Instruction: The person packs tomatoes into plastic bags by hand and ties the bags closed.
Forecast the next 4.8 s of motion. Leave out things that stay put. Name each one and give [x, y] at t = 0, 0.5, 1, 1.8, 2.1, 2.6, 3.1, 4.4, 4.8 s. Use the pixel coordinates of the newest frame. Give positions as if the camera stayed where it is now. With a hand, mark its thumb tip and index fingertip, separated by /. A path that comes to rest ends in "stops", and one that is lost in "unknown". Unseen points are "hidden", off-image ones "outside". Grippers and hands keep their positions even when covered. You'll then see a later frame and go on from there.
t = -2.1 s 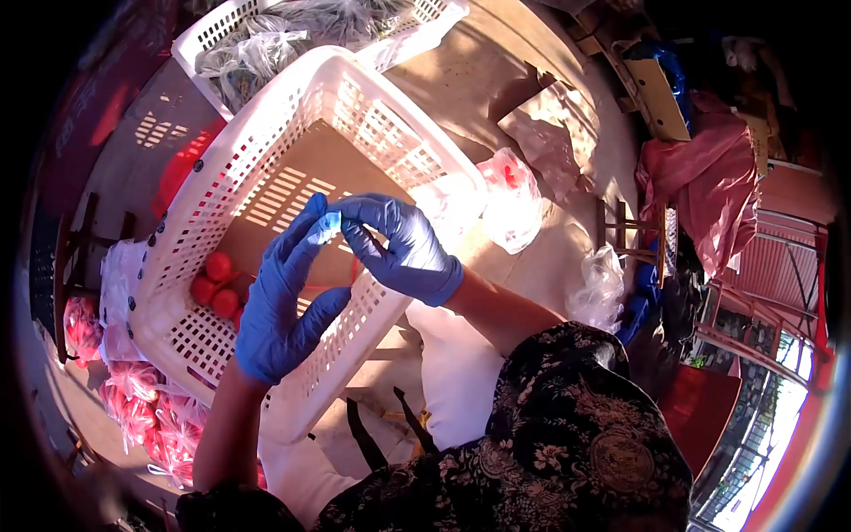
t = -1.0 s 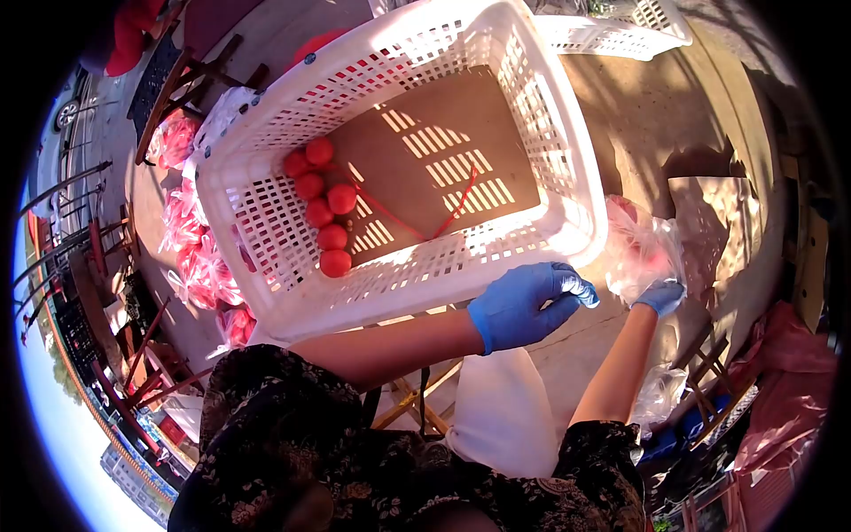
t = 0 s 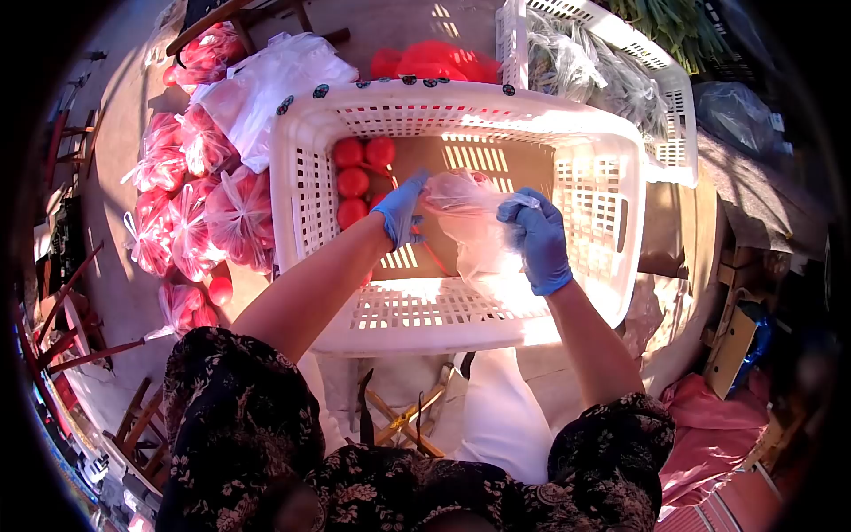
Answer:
clear plastic bag: [472, 223] [478, 194] [480, 178] [462, 196] [466, 198] [453, 165] [453, 165] [453, 165] [471, 197]
large red tomato: hidden [484, 191] [515, 182] [487, 191] [490, 195] [503, 192] [487, 184] [546, 163] [544, 177]
red tomato: hidden [447, 182] [490, 157] stops
left hand: [436, 169]/[437, 190] [387, 176]/[386, 172] [419, 184]/[432, 170] [405, 230]/[395, 227] [447, 199]/[449, 184] [475, 156]/[506, 186] [492, 193]/[483, 152] [444, 170]/[428, 134] [419, 167]/[420, 170]
right hand: [522, 213]/[511, 212] [563, 178]/[560, 174] [546, 184]/[548, 163] [479, 194]/[495, 173] [479, 204]/[484, 185] [490, 219]/[509, 160] [510, 157]/[485, 155] [532, 172]/[553, 152] [520, 171]/[525, 158]

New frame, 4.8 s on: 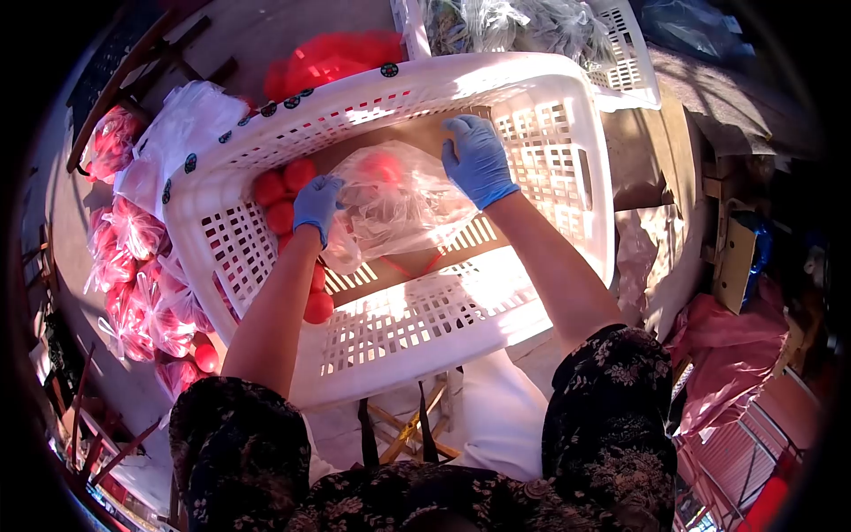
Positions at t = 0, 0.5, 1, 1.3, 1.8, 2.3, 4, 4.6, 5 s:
clear plastic bag: [396, 202] [414, 196] [387, 204] [390, 205] [401, 212] [366, 214] outside [599, 518] [660, 474]
large red tomato: [478, 148] [480, 168] stops
red tomato: [383, 169] [383, 169] [383, 169] [372, 179] [416, 189] [412, 206] hidden [504, 228] [504, 228]
left hand: [338, 181]/[341, 183] [355, 191]/[357, 192] [353, 189]/[363, 184] [356, 191]/[368, 187] [377, 189]/[384, 182] [346, 166]/[366, 164] [348, 464]/[329, 446] outside [159, 459]/[101, 326]
right hand: [445, 151]/[448, 135] [361, 190]/[373, 164] [372, 176]/[371, 173] [368, 197]/[371, 175] [390, 177]/[385, 180] [419, 171]/[380, 204] outside/[617, 516] [718, 303]/[748, 250] [775, 440]/[806, 347]

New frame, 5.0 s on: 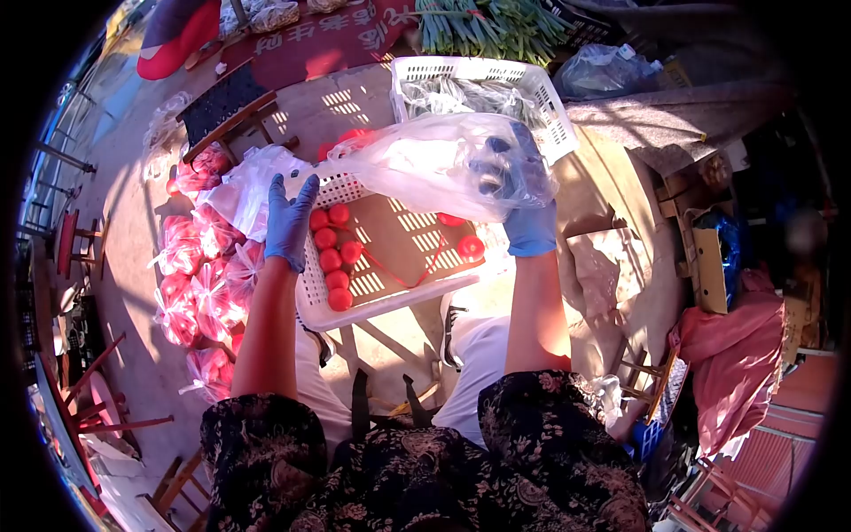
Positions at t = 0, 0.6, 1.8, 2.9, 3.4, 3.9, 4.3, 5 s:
clear plastic bag: [439, 165] [452, 185] [399, 189] [401, 220] [401, 204] [424, 180] stops
large red tomato: [451, 217] [451, 217] [451, 217] [451, 217] [452, 212] [456, 190] [426, 205] [392, 194]
left hand: [312, 178]/[284, 172] [306, 172]/[313, 172] [306, 173]/[306, 169] [357, 216]/[364, 207] [345, 211]/[352, 213] [355, 193]/[342, 162] [438, 203]/[426, 161] [379, 165]/[406, 169]
right hand: [526, 160]/[514, 133] [547, 179]/[509, 159] [493, 167]/[490, 155] [444, 209]/[450, 209] [451, 191]/[455, 188] [444, 186]/[452, 173] [431, 166]/[413, 170] [418, 223]/[408, 220]

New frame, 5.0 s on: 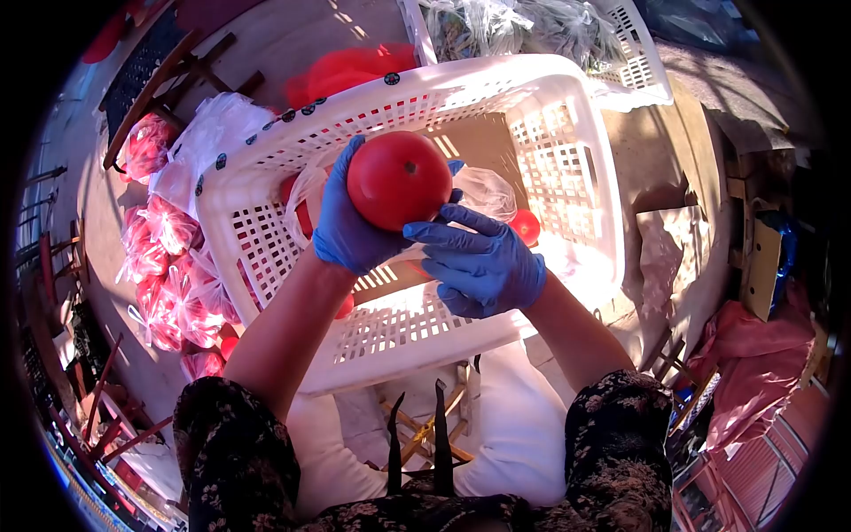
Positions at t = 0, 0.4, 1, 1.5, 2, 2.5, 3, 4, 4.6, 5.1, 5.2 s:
clear plastic bag: [472, 197] [472, 197] [410, 187] [441, 182] [428, 181] [418, 175] [402, 177] [311, 512] hidden [254, 483] [267, 472]
large red tomato: [399, 181] [391, 181] [416, 181] [440, 185] [440, 185] [440, 185] hidden hidden hidden hidden hidden
red tomato: [524, 227] [524, 227] [524, 227] [524, 227] [499, 242] [385, 172] [388, 192] hidden hidden hidden hidden
left hand: [361, 141]/[426, 144] [346, 149]/[374, 140] [344, 206]/[352, 206] [351, 181]/[365, 181] [344, 187]/[359, 187] [339, 187]/[353, 184] [315, 175]/[333, 163] [117, 399]/[124, 366] outside [248, 455]/[234, 436] [259, 449]/[246, 429]
right hand: [453, 270]/[432, 263] [384, 217]/[398, 127] [401, 201]/[427, 167] [519, 219]/[530, 221] [492, 248]/[485, 223] [372, 183]/[386, 151] [403, 204]/[405, 192] [534, 287]/[580, 181] [135, 516]/[151, 511] [225, 422]/[235, 421] [250, 414]/[257, 412]

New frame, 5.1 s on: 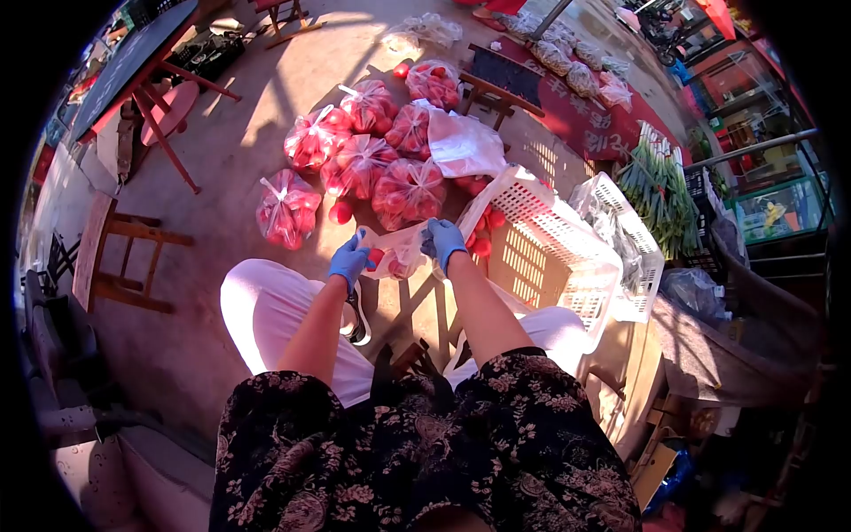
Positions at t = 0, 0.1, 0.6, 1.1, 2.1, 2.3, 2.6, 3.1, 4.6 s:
clear plastic bag: [398, 253] [396, 263] [406, 248] [433, 224] [450, 216] [442, 216] [435, 213] [426, 215] [383, 259]
red tomato: hidden hidden [476, 221] [476, 221] [476, 221] [478, 221] [485, 219] [502, 193] [338, 246]
left hand: [366, 248]/[364, 231] [367, 257]/[364, 241] [370, 234]/[372, 220] [392, 217]/[391, 205] [415, 199]/[415, 190] [412, 200]/[412, 194] [400, 201]/[400, 198] [392, 202]/[378, 197] [330, 263]/[330, 248]
right hand: [428, 218]/[426, 225] [429, 235]/[427, 240] [439, 226]/[439, 230] [494, 218]/[497, 221] [478, 238]/[486, 237] [470, 224]/[488, 227] [475, 221]/[493, 217] [492, 200]/[512, 181] [348, 248]/[345, 234]

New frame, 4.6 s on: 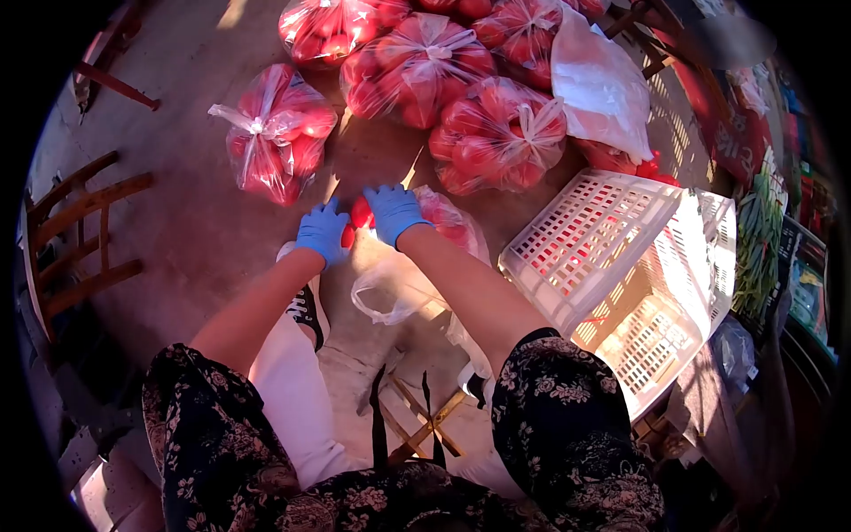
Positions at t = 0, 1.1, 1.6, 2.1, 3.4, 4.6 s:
clear plastic bag: [432, 253] [488, 260] [486, 264] [459, 252] [503, 247] [490, 243]
red tomato: [359, 214] [345, 245] stops
red tomato: [565, 228] [565, 228] [578, 230] [691, 325] [522, 249] hidden
red tomato: hidden [579, 247] [610, 268] [662, 306] [558, 251] hidden
pair of red tomatoes: [609, 206] [609, 206] [609, 206] [609, 206] [609, 206] [661, 313]
left hand: [343, 243]/[345, 214] [511, 219]/[506, 213] [488, 253]/[502, 209] [433, 209]/[435, 203] [510, 236]/[519, 229] [483, 213]/[504, 209]
right hand: [375, 221]/[373, 194] [575, 256]/[586, 239] [570, 234]/[584, 226] [706, 343]/[678, 284] [671, 280]/[664, 274] [691, 353]/[649, 272]

